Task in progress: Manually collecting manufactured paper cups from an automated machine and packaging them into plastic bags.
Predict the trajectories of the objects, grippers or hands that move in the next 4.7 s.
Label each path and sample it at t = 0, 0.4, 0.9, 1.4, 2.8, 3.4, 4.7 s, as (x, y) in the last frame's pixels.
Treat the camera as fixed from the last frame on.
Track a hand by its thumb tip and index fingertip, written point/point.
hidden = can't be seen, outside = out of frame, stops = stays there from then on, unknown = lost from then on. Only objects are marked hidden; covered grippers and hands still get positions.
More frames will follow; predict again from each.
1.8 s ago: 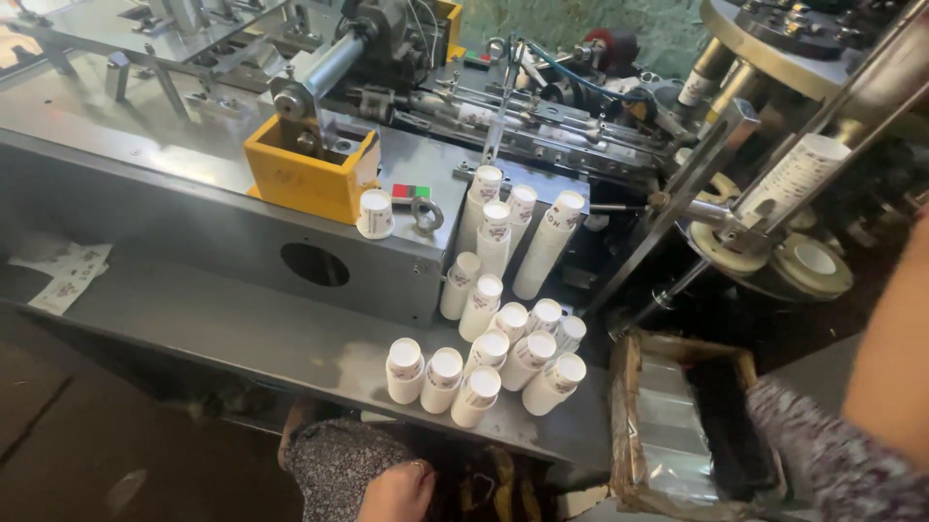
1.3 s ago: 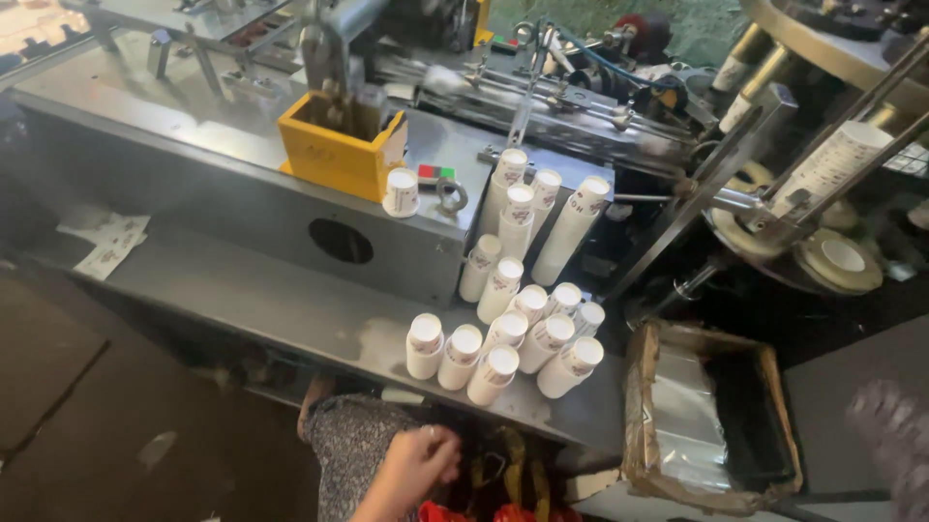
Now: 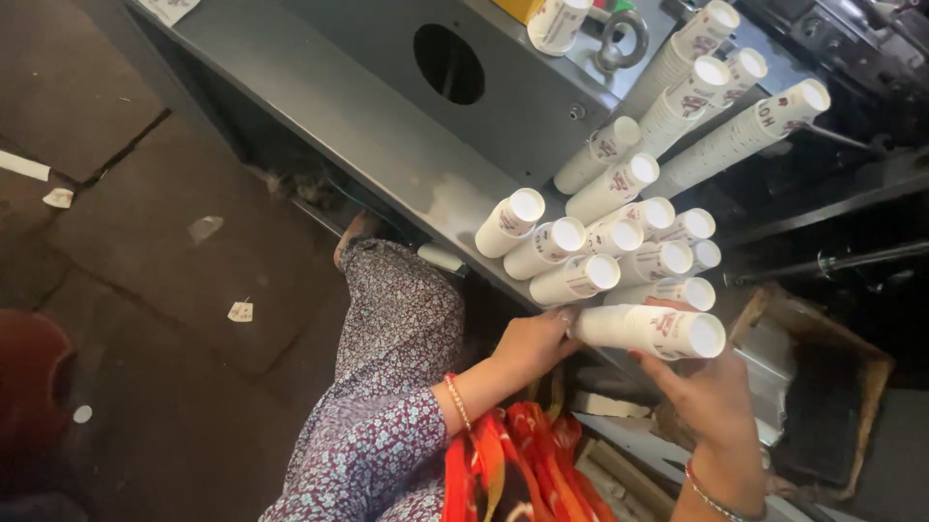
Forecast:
stack of white paper cups: (646, 329) (644, 314) (653, 314) (671, 305) (621, 298) stops
stack of white paper cups with HOT print: hidden hidden hidden hidden (613, 357) (673, 388) (749, 244)
single white paper cup: hidden hidden hidden hidden (702, 356) (728, 316) (728, 316)
left hand: (584, 345)/(577, 315) (567, 326)/(565, 326) (598, 326)/(583, 342) (597, 319)/(588, 338) (588, 381)/(597, 367) (607, 409)/(617, 393) (576, 364)/(572, 376)
right hand: (634, 354)/(653, 308) (633, 337)/(653, 295) (631, 338)/(651, 293) (647, 331)/(672, 283) (671, 359)/(700, 335) (672, 418)/(665, 361) (710, 256)/(730, 238)

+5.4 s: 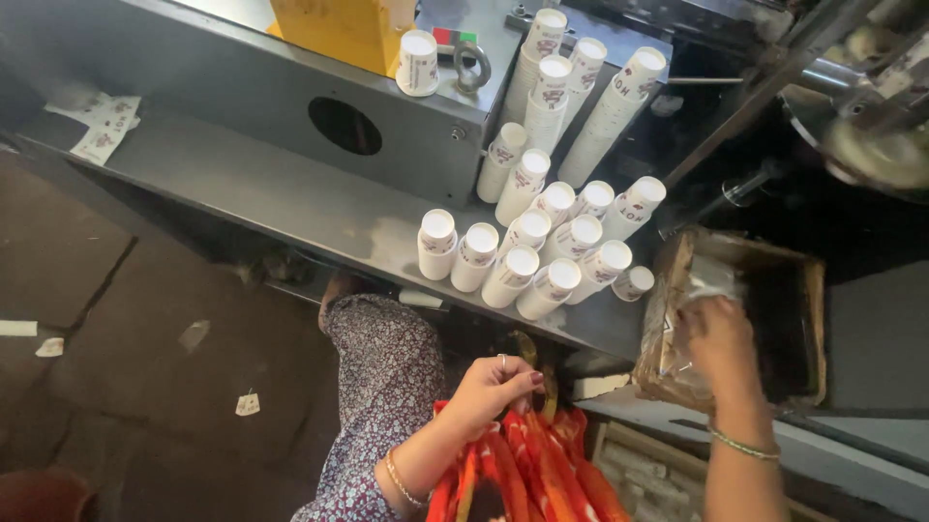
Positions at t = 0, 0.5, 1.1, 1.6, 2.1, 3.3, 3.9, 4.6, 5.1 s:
stack of white paper cups: (547, 290) (547, 290) (547, 290) (547, 290) (547, 290) (547, 290) (551, 315) (551, 444) (555, 451)
clear plastic bag: (703, 297) (663, 347) (657, 423) (567, 417) (553, 461) (573, 400) (556, 347) (551, 428) (555, 446)
left hand: (536, 376)/(537, 389) (591, 371)/(592, 371) (545, 369)/(549, 369) (545, 369)/(547, 361) (537, 364)/(542, 367) (589, 455)/(588, 451) (522, 311)/(525, 310) (547, 324)/(556, 316) (585, 424)/(575, 398)
right hand: (692, 312)/(693, 306) (647, 402)/(638, 392) (803, 455)/(787, 466) (576, 401)/(583, 398) (585, 432)/(608, 434) (556, 352)/(561, 359) (581, 282)/(583, 276) (563, 382)/(554, 372) (585, 459)/(597, 437)

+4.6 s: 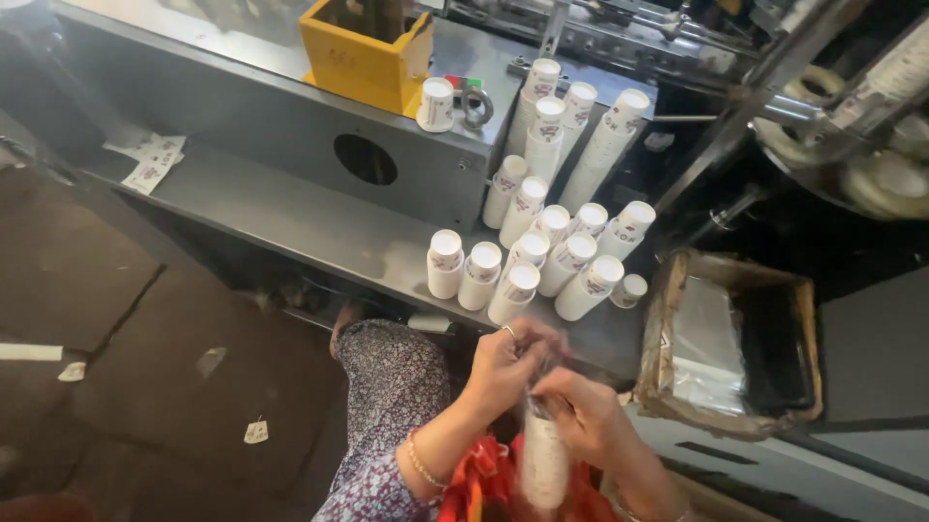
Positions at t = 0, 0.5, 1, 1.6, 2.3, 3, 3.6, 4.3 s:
stack of white paper cups: (588, 287) (588, 287) (588, 287) (573, 296) (529, 324) (529, 324) (513, 402) (587, 520)
clear plastic bag: (544, 442) (549, 462) hidden hidden hidden hidden hidden hidden
clear plastic bag: hidden hidden hidden (578, 458) (557, 431) (583, 425) (500, 410) (565, 500)
left hand: (539, 341)/(547, 334) (577, 438)/(568, 415) (586, 383)/(571, 390) (541, 391)/(540, 391) (564, 408)/(573, 367) (562, 452)/(565, 448) (498, 373)/(496, 364) (526, 483)/(541, 461)
right hand: (556, 398)/(547, 388) (579, 475)/(590, 453) (557, 448)/(565, 396) (594, 298)/(604, 282) (566, 416)/(559, 395) (541, 381)/(546, 386) (535, 350)/(540, 344) (618, 444)/(631, 443)

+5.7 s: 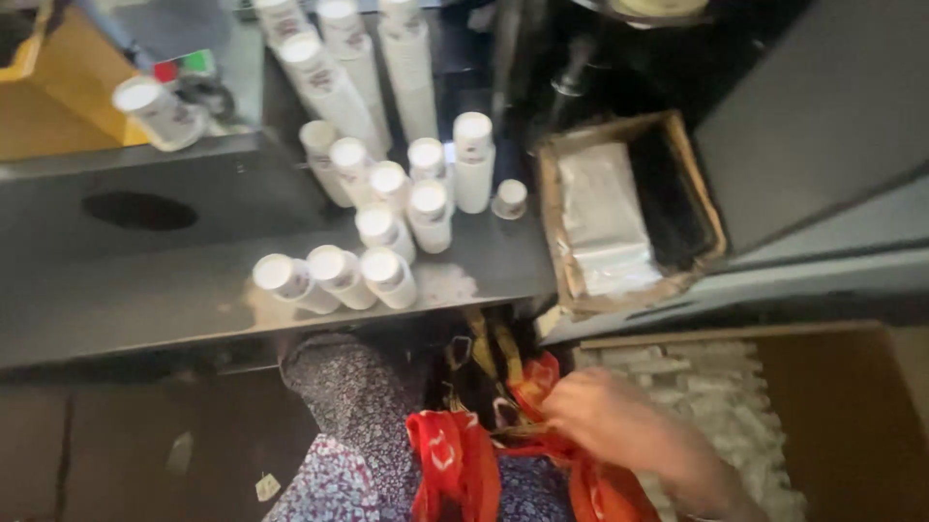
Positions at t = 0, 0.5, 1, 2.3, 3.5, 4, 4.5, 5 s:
stack of white paper cups: (430, 216) (430, 216) (430, 216) (419, 273) (420, 274) (466, 340) (457, 395) (650, 355)
clear plastic bag: hidden (581, 179) (565, 188) (452, 405) (456, 363) (473, 347) (461, 376) (648, 351)
right hand: (563, 430)/(556, 416) (559, 211)/(554, 201) (563, 203)/(565, 192) (423, 280)/(429, 253) (468, 281)/(466, 283) (453, 289)/(449, 283) (462, 327)/(458, 320) (641, 340)/(643, 327)

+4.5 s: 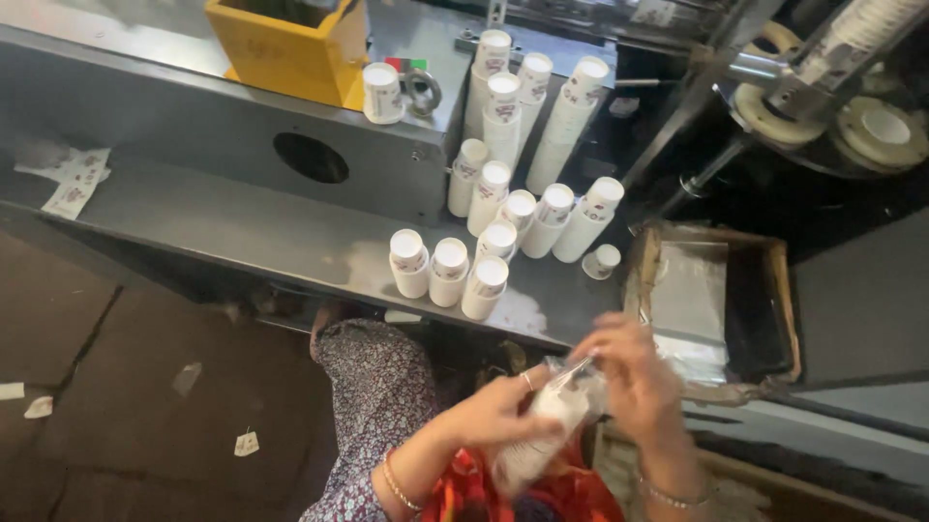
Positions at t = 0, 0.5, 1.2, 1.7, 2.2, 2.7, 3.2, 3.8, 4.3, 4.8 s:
stack of white paper cups: (544, 432) (715, 473) hidden hidden hidden hidden hidden hidden hidden hidden
stack of white paper cups with HOT print: (588, 219) (588, 219) (588, 219) (588, 219) (584, 233) (525, 304) stops
clear plastic bag: (555, 416) (715, 469) hidden hidden hidden hidden hidden hidden hidden hidden
clear plastic bag: hidden hidden (682, 299) (566, 401) (529, 426) (513, 373) (522, 387) (535, 406) (563, 435) (557, 405)
left hand: (553, 408)/(556, 384) (554, 387)/(557, 381) (527, 368)/(531, 370) (556, 355)/(559, 353) (523, 385)/(517, 383) (505, 354)/(515, 335) (508, 353)/(517, 327) (527, 405)/(535, 381) (531, 384)/(539, 369) (553, 411)/(544, 402)
right hand: (579, 371)/(578, 363) (711, 455)/(715, 442) (686, 308)/(687, 298) (589, 400)/(582, 402) (589, 226)/(615, 198) (537, 311)/(552, 274) (536, 318)/(551, 283) (609, 307)/(624, 277) (583, 406)/(584, 408) (555, 359)/(558, 363)

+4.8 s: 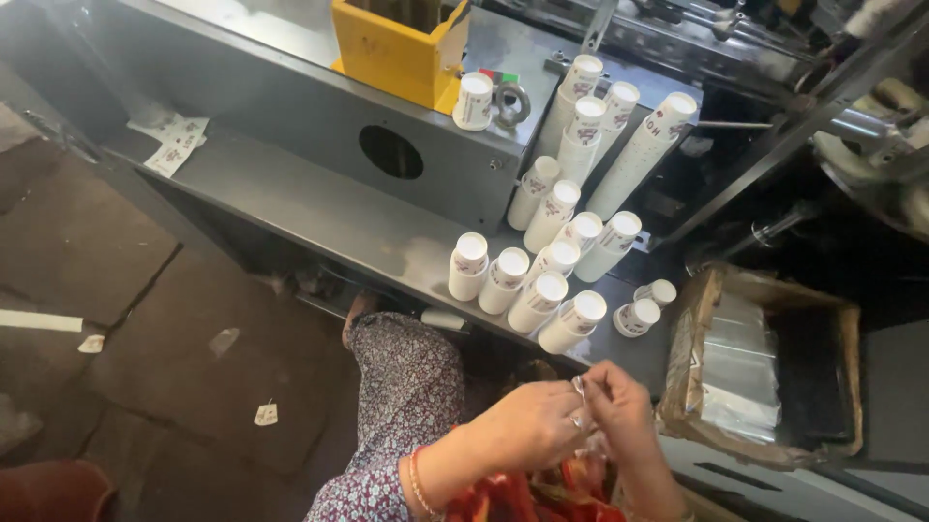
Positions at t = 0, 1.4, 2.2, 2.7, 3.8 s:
stack of white paper cups with HOT print: (572, 322) (570, 466) hidden hidden hidden
clear plastic bag: (588, 428) (573, 459) hidden hidden hidden
clear plastic bag: hidden hidden (748, 345) hidden (550, 413)
left hand: (589, 432)/(580, 422) (607, 440)/(605, 416) (574, 392)/(575, 392) (620, 453)/(625, 423) (542, 361)/(541, 360)
right hand: (587, 383)/(589, 388) (609, 444)/(623, 428) (739, 351)/(734, 343) (604, 469)/(599, 459) (628, 315)/(627, 309)

